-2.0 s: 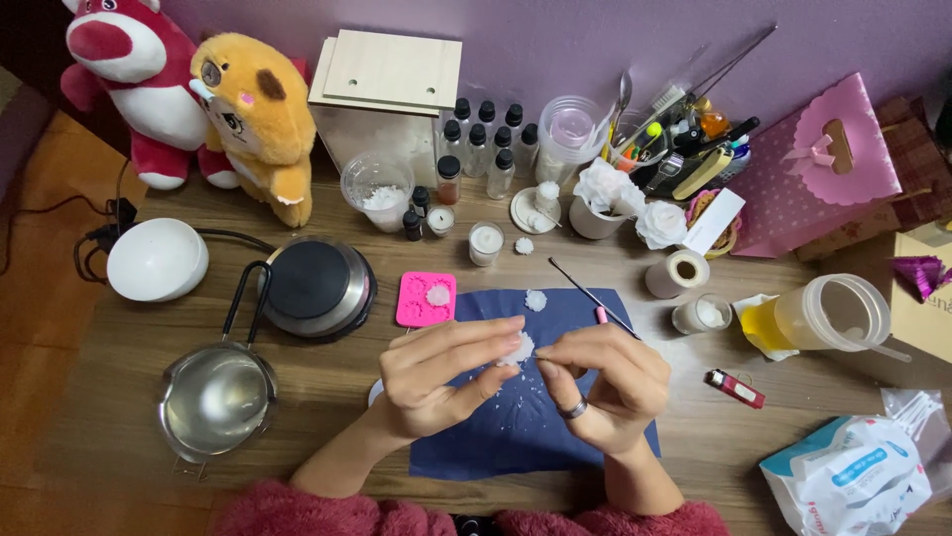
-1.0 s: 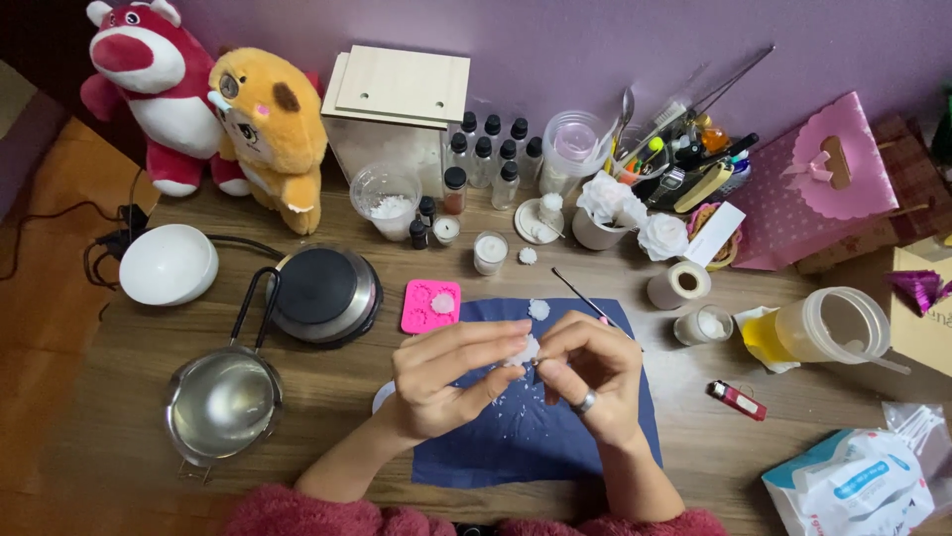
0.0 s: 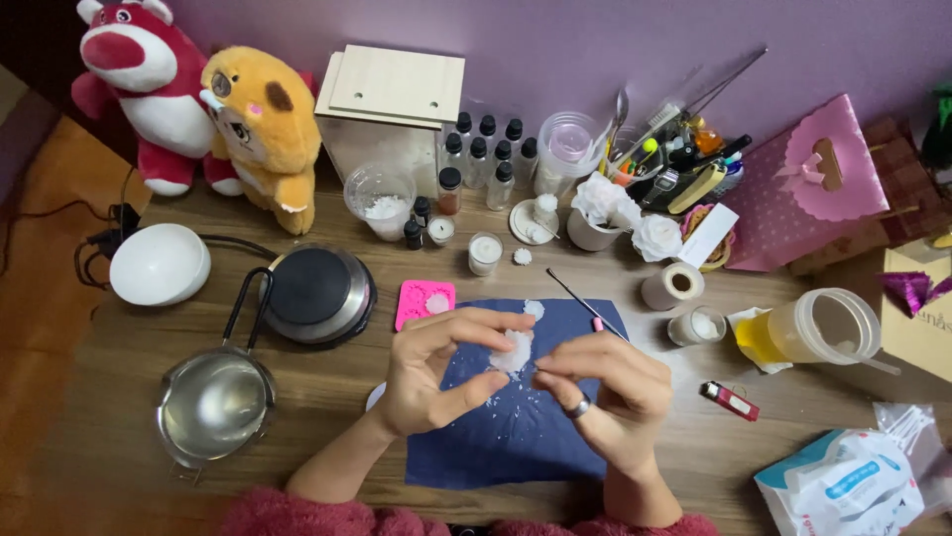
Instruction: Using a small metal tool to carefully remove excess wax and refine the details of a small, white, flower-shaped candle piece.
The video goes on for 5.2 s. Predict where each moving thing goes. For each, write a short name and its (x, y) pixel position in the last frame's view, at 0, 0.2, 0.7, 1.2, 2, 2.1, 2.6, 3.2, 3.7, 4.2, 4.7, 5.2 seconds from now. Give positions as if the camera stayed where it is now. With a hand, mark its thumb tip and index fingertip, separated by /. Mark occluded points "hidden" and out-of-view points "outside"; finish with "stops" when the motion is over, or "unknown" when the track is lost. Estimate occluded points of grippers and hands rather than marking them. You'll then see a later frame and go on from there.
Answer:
white wax flower: (512, 351) (515, 359) (519, 363) (513, 373) (521, 376) (521, 375) (521, 373) (523, 379) (514, 364) (507, 364) (531, 430) (516, 371)
left hand: (510, 375)/(509, 349) (517, 383)/(506, 354) (518, 381)/(523, 345) (524, 397)/(518, 352) (528, 398)/(526, 353) (528, 398)/(527, 353) (525, 395)/(527, 348) (526, 400)/(527, 356) (524, 383)/(518, 343) (517, 386)/(511, 342) (529, 441)/(537, 407) (526, 392)/(522, 347)
right hand: (543, 370)/(546, 366) (553, 372)/(548, 366) (547, 374)/(543, 366) (552, 373)/(546, 367) (557, 372)/(546, 370) (556, 371)/(546, 371) (555, 364)/(542, 374) (539, 384)/(537, 386) (561, 384)/(564, 384) (558, 369)/(551, 362) (552, 375)/(567, 351) (564, 384)/(564, 379)

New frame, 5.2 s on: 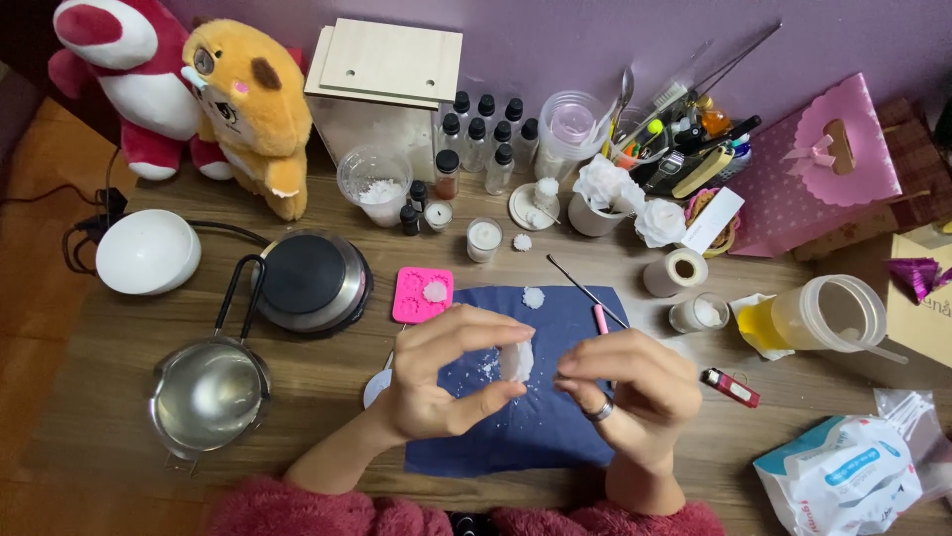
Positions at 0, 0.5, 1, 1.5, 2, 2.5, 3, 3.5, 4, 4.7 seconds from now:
white wax flower: (516, 362) (513, 346) (517, 349) (518, 345) (482, 302) (498, 323) (501, 338) (503, 351) (503, 353) (490, 340)
small thin metal blade: hidden (556, 346) (557, 344) (564, 336) (537, 344) (512, 352) (521, 347) (523, 357) stops
left hand: (527, 384)/(523, 338) (522, 360)/(512, 327) (527, 368)/(517, 330) (530, 367)/(520, 327) (486, 321)/(492, 288) (510, 351)/(508, 312) (513, 364)/(514, 322) (516, 377)/(522, 330) (514, 378)/(520, 333) (509, 359)/(495, 320)
right hand: (566, 375)/(566, 369) (544, 373)/(545, 363) (545, 371)/(546, 362) (545, 364)/(547, 352) (534, 361)/(500, 345) (540, 336)/(519, 345) (526, 342)/(525, 346) (527, 348)/(523, 357) (516, 359)/(514, 366) (532, 354)/(539, 350)

